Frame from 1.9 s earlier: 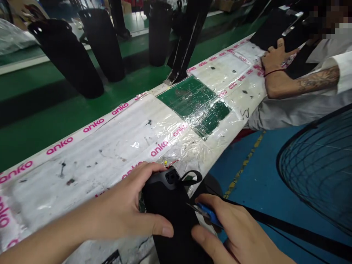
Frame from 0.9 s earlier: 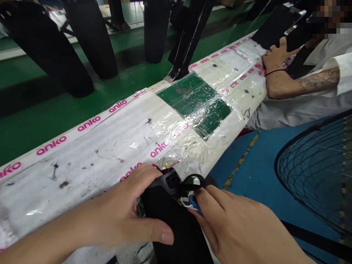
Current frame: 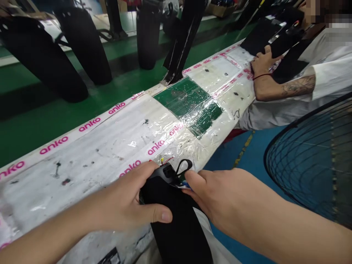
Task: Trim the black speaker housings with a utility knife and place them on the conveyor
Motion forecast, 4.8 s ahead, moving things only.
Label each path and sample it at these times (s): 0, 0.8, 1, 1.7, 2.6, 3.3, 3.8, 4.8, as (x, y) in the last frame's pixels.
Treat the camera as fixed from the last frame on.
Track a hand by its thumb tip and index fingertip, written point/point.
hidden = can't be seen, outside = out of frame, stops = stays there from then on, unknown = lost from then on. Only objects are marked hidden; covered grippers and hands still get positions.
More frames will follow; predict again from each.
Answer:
black cylindrical speaker housing: (175, 220) (186, 212) (185, 211) (147, 219) (150, 215) (160, 216) (159, 213) (161, 211)
blue utility knife: (190, 188) (222, 192) (219, 186) (189, 194) (185, 193) (189, 196) (186, 194) (184, 191)
left hand: (170, 212)/(167, 183) (175, 207)/(163, 172) (178, 209)/(164, 167) (159, 204)/(162, 181) (154, 205)/(161, 188) (157, 202)/(165, 182) (157, 202)/(165, 180) (158, 205)/(166, 185)
right hand: (189, 183)/(192, 189) (203, 198)/(209, 191) (206, 197)/(203, 185) (187, 196)/(180, 188) (198, 195)/(183, 194) (202, 195)/(187, 192) (197, 192)/(185, 193) (201, 197)/(187, 197)

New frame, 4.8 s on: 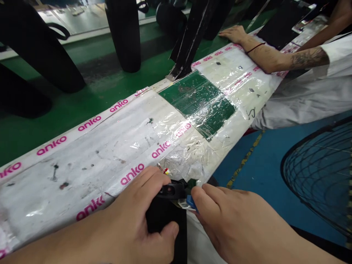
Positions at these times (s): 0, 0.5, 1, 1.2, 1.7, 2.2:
black cylindrical speaker housing: (167, 230) (168, 240) (171, 239) (178, 243) (166, 250) (158, 238)
blue utility knife: (193, 203) (195, 201) (211, 213) (219, 219) (207, 224) (193, 213)
left hand: (163, 220)/(173, 199) (173, 218)/(179, 198) (175, 212)/(172, 177) (170, 228)/(165, 184) (173, 236)/(160, 196) (163, 243)/(160, 193)
right hand: (213, 210)/(196, 211) (220, 214)/(205, 216) unknown

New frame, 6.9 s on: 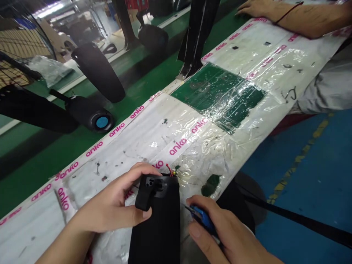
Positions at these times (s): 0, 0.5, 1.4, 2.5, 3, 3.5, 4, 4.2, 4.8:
black cylindrical speaker housing: (157, 226) (157, 226) (158, 221) (167, 243) (166, 241) (164, 239) (169, 250) (163, 235) (180, 214)
blue utility knife: hidden (193, 207) (191, 208) hidden (198, 209) (193, 203) (194, 200) (315, 200) (231, 203)
left hand: (150, 210)/(162, 177) (151, 211)/(169, 182) (155, 211)/(170, 182) (166, 203)/(172, 182) (168, 210)/(170, 182) (168, 211)/(174, 183) (169, 207)/(172, 180) (162, 207)/(156, 160) (181, 216)/(165, 173)

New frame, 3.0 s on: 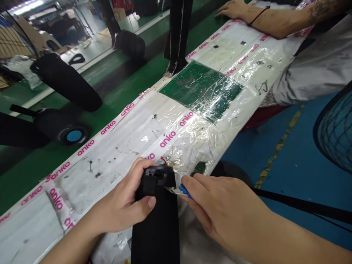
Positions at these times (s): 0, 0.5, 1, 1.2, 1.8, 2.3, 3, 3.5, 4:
black cylindrical speaker housing: (156, 219) (155, 218) (159, 226) (154, 215) (168, 195) (156, 206) (156, 200) (159, 202) (163, 208)
blue utility knife: (186, 191) (182, 187) (182, 184) (269, 166) (212, 181) (189, 178) (189, 182) (186, 175) (205, 185)
left hand: (158, 193)/(160, 169) (159, 195)/(163, 170) (159, 191)/(161, 168) (153, 192)/(146, 151) (168, 195)/(155, 162) (164, 201)/(155, 175) (161, 203)/(153, 176) (167, 198)/(154, 179) (166, 198)/(156, 175)
right hand: (191, 190)/(179, 184) (202, 194)/(182, 184) (205, 190)/(196, 191) (232, 174)/(230, 177) (198, 192)/(196, 176) (190, 179)/(180, 171) (208, 182)/(181, 174) (211, 183)/(189, 184) (226, 182)/(199, 176)

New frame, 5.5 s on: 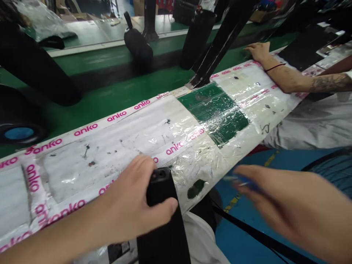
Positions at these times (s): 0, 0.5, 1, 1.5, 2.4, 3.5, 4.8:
black cylindrical speaker housing: (163, 221) (165, 214) (165, 208) (165, 213) (176, 210) (182, 213) (173, 207)
blue utility knife: (245, 182) (197, 192) (189, 188) (259, 159) (202, 190) (292, 165) (195, 192)
left hand: (173, 200)/(159, 191) (164, 208)/(172, 183) (164, 206)/(172, 186) (176, 208)/(171, 182) (178, 207)/(181, 169) (181, 205)/(181, 173) (184, 200)/(167, 181)
right hand: (247, 182)/(233, 180) (201, 190)/(191, 188) (200, 188)/(190, 188) (232, 164)/(231, 168) (210, 186)/(197, 183) (264, 166)/(253, 166) (210, 196)/(194, 188)

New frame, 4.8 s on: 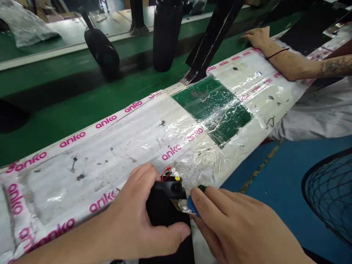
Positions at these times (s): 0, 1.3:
black cylindrical speaker housing: (167, 229) (170, 242)
blue utility knife: (194, 206) (219, 214)
left hand: (181, 218)/(160, 197) (182, 233)/(158, 193)
right hand: (211, 210)/(192, 201) (205, 215)/(199, 219)

